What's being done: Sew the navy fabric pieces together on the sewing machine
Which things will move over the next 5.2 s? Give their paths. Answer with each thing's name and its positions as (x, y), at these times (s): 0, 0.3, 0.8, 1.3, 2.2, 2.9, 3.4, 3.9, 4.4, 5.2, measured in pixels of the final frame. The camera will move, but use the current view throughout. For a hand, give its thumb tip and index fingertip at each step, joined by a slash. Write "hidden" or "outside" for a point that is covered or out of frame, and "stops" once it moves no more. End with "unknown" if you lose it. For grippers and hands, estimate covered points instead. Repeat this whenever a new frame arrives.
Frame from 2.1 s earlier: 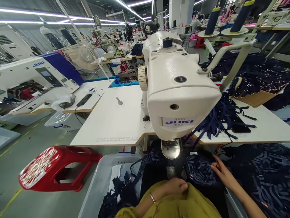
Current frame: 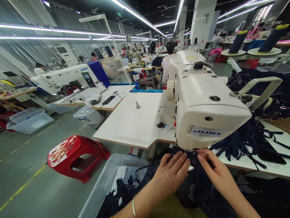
navy patterned garment: (199, 185) (201, 187) (201, 187) (201, 188) (201, 187) (201, 187) (200, 187) (199, 185) (199, 186) (193, 181)
left hand: (186, 172)/(190, 162) (186, 172)/(190, 161) (187, 171)/(188, 159) (187, 171)/(189, 158) (187, 171)/(188, 158) (186, 170)/(190, 158) (187, 170)/(190, 159) (187, 169)/(187, 157) (188, 168)/(187, 158) (149, 155)/(152, 156)
right hand: (198, 157)/(196, 153) (196, 157)/(189, 151) (193, 153)/(192, 159) (193, 152)/(189, 156) (194, 152)/(189, 155) (193, 151)/(188, 153) (193, 152)/(188, 154) (192, 152)/(188, 154) (194, 151)/(191, 152) (210, 169)/(206, 171)

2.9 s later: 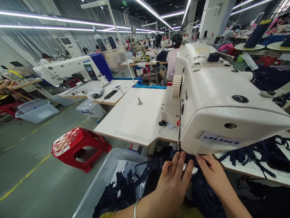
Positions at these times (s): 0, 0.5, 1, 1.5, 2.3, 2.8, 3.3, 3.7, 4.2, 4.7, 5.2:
navy patterned garment: (203, 194) (202, 193) (200, 191) (201, 192) (195, 188) (198, 196) (195, 185) (195, 185) (196, 180) (203, 184) (202, 190)
left hand: (188, 174)/(192, 162) (188, 174)/(192, 162) (188, 173)/(189, 161) (190, 172)/(189, 161) (149, 155)/(152, 157) (184, 178)/(193, 168) (180, 171)/(188, 159) (179, 171)/(188, 158) (179, 169)/(189, 158) (176, 171)/(192, 161) (180, 177)/(188, 174)
right hand: (196, 155)/(190, 155) (196, 155)/(190, 157) (195, 155)/(190, 157) (198, 154)/(193, 154) (215, 176)/(209, 177) (195, 158)/(195, 158) (197, 152)/(198, 155) (196, 151)/(195, 149) (210, 163)/(207, 170) (201, 160)/(200, 159) (221, 170)/(216, 166)

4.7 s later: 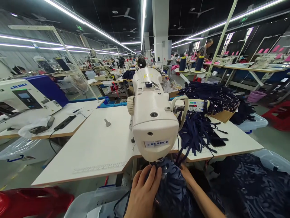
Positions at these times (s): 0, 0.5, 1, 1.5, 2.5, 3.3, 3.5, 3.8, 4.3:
navy patterned garment: (173, 188) (173, 193) (174, 193) (179, 196) (173, 197) (169, 192) stops
navy strap with slider: hidden (193, 160) (190, 154) (207, 171) (187, 150) (168, 163) (167, 164) hidden hidden
left hand: (150, 187)/(161, 169) (153, 192)/(160, 185) (173, 208)/(168, 171) (167, 182)/(167, 174) (162, 188)/(166, 180) (157, 190)/(164, 179) (157, 192)/(164, 179) (157, 191)/(164, 177) (161, 187)/(165, 175)
right hand: (174, 163)/(175, 163) (185, 166)/(184, 164) (189, 155)/(186, 158) unknown

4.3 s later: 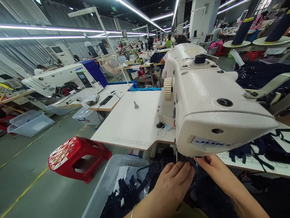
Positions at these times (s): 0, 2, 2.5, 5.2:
navy patterned garment: (200, 188) (208, 191) (207, 192) (182, 170)
left hand: (189, 180)/(194, 170) (196, 170)/(189, 158) (197, 173)/(192, 161) unknown
right hand: (195, 154)/(191, 148) (210, 162)/(211, 170) (226, 173)/(225, 171) (212, 138)/(208, 139)

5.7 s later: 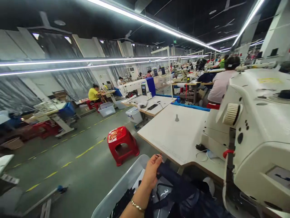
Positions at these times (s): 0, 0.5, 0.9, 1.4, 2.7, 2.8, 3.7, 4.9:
navy patterned garment: (188, 194) outside outside outside outside outside outside outside
left hand: (161, 156)/(161, 159) outside outside outside outside outside outside outside

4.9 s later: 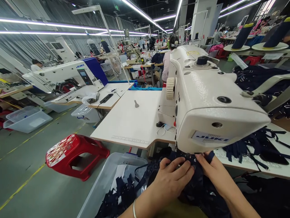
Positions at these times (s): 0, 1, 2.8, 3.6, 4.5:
navy patterned garment: (198, 185) (203, 188) (190, 187) (190, 182) (198, 187)
navy strap with slider: (209, 157) hidden hidden hidden (208, 172)
left hand: (185, 175)/(193, 170) (193, 173)/(190, 158) (193, 174)/(191, 163) (171, 187)/(174, 172) (191, 194)/(189, 186)
right hand: (196, 152)/(194, 154) (190, 145)/(188, 146) unknown

